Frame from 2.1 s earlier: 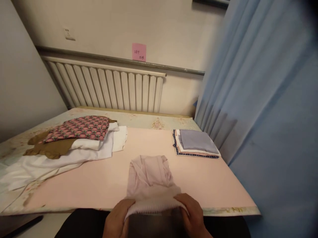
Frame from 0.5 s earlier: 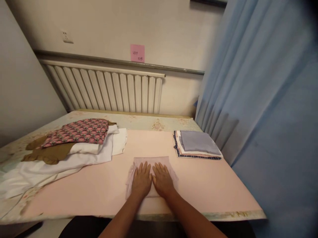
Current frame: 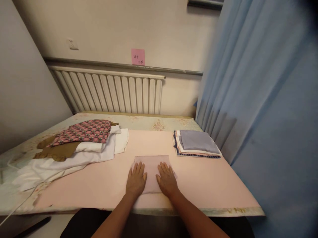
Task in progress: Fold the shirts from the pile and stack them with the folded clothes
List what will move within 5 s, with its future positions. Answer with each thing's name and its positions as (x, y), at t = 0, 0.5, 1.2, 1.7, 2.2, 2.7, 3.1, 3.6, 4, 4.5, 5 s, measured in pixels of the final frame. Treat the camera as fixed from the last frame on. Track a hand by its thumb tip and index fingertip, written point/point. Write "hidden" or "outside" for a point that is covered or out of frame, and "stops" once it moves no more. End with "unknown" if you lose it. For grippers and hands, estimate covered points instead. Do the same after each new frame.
right hand: (158, 175)/(158, 166) (160, 178)/(160, 168) (161, 180)/(161, 170) stops

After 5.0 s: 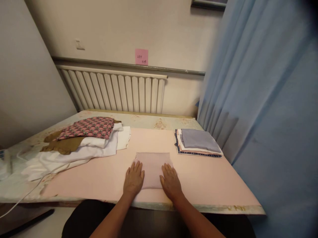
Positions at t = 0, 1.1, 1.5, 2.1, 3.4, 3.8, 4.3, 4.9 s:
left hand: (143, 171)/(142, 163) (143, 171)/(142, 163) (143, 171)/(142, 163) (143, 171)/(142, 163) (155, 163)/(155, 155) (150, 168)/(151, 160) (147, 167)/(150, 159) (146, 165)/(147, 158)
right hand: (162, 176)/(162, 167) (162, 175)/(162, 167) (162, 176)/(162, 167) (162, 176)/(162, 167) (164, 176)/(161, 166) (164, 176)/(161, 166) (149, 166)/(146, 158) (155, 162)/(155, 155)

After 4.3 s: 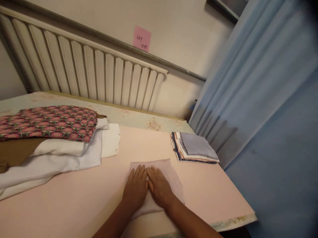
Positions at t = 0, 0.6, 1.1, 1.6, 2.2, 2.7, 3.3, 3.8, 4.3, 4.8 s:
left hand: (146, 180)/(149, 170) (145, 178)/(145, 167) (141, 176)/(141, 166) (127, 166)/(129, 164) (125, 171)/(126, 170) (128, 173)/(129, 169) (130, 173)/(132, 174) (131, 173)/(132, 172) (130, 175)/(131, 170) (129, 175)/(130, 180)
right hand: (150, 181)/(147, 169) (156, 174)/(155, 164) (158, 172)/(157, 164) stops

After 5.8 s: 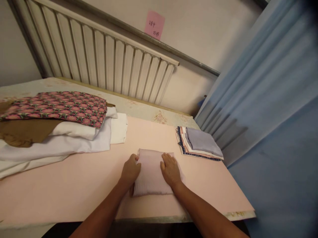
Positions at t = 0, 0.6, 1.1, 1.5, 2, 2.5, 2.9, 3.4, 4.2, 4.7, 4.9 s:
left hand: (137, 164)/(138, 160) (137, 163)/(137, 153) (139, 161)/(137, 153) (138, 162)/(138, 153) (137, 162)/(139, 153) (136, 158)/(137, 154) (135, 158)/(136, 159) (134, 160)/(136, 161) (138, 163)/(142, 153) stops
right hand: (163, 162)/(162, 155) (163, 162)/(162, 155) (163, 162)/(162, 155) (163, 162)/(162, 155) (160, 164)/(159, 155) (152, 176)/(150, 165) (153, 175)/(150, 165) stops

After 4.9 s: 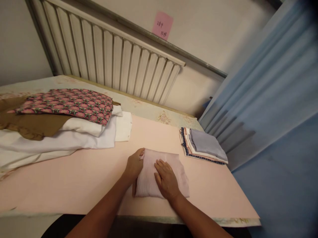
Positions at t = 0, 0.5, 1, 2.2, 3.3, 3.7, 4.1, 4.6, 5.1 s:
left hand: (141, 160)/(145, 149) (139, 160)/(143, 151) (159, 169)/(162, 160) (153, 165)/(151, 155) (152, 166)/(151, 155) (159, 166)/(158, 157) (157, 170)/(156, 160) (143, 167)/(137, 160) (153, 166)/(149, 165)
right hand: (157, 173)/(154, 164) (157, 175)/(153, 165) (157, 176)/(153, 164) (159, 173)/(154, 163) (169, 170)/(170, 160) (169, 170)/(170, 160) (171, 171)/(170, 161) (178, 170)/(179, 163) (177, 168)/(174, 168)

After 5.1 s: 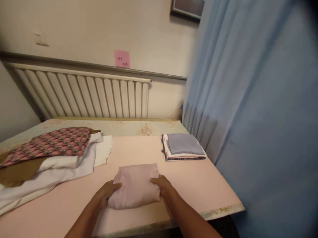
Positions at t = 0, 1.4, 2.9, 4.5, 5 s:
pale pink shirt: (136, 186) (185, 142) (188, 146) stops
pink and black floral shirt: (54, 144) (54, 144) (54, 144) (54, 146) (106, 161)
left hand: (126, 183)/(124, 182) (176, 140)/(174, 139) (181, 146)/(178, 141) (63, 146)/(66, 148) (121, 159)/(121, 162)

